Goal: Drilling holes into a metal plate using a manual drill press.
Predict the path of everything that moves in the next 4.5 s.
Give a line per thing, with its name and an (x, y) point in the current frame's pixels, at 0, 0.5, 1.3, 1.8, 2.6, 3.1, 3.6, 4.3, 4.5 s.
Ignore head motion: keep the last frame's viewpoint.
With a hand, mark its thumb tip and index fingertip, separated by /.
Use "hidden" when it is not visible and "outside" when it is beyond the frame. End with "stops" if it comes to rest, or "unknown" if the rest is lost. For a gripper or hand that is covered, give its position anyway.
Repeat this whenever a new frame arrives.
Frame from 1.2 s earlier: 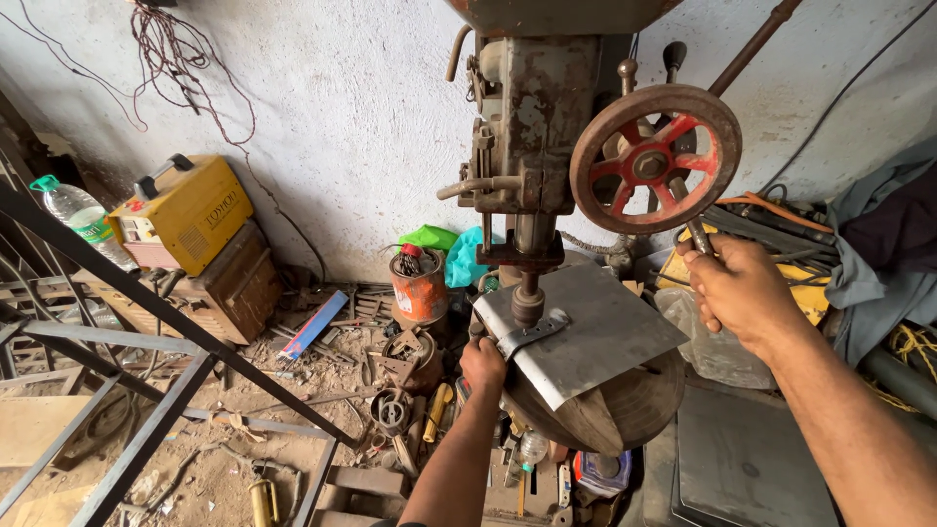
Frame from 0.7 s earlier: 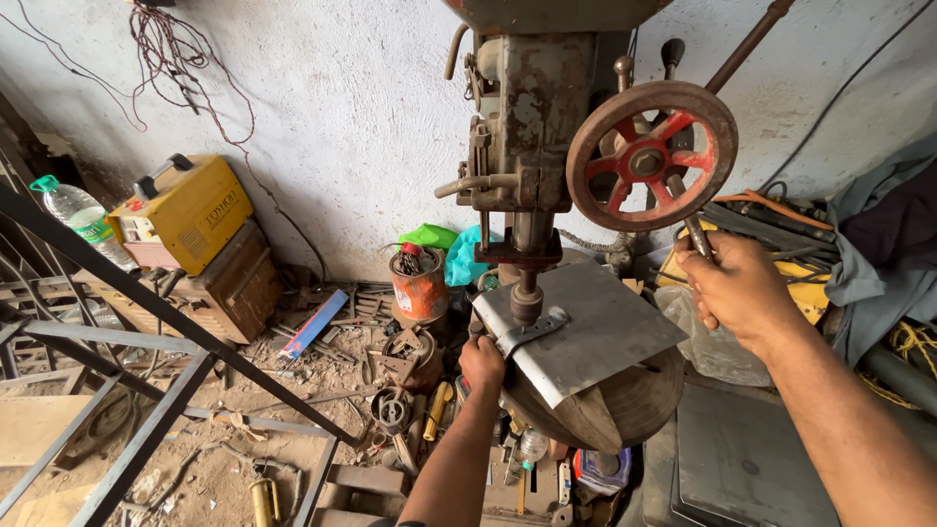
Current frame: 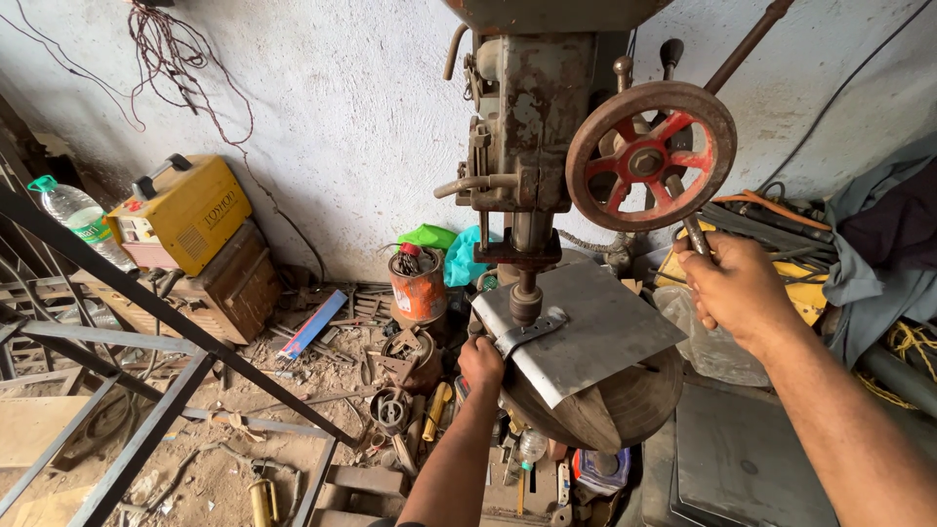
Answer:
right hand: (679, 249)/(681, 269) (684, 254)/(674, 259) (680, 255)/(672, 259) (681, 256)/(673, 257) (680, 257)/(673, 257) (676, 252)/(670, 255) (676, 251)/(672, 257) (674, 258)/(670, 261) (680, 269)/(676, 267)

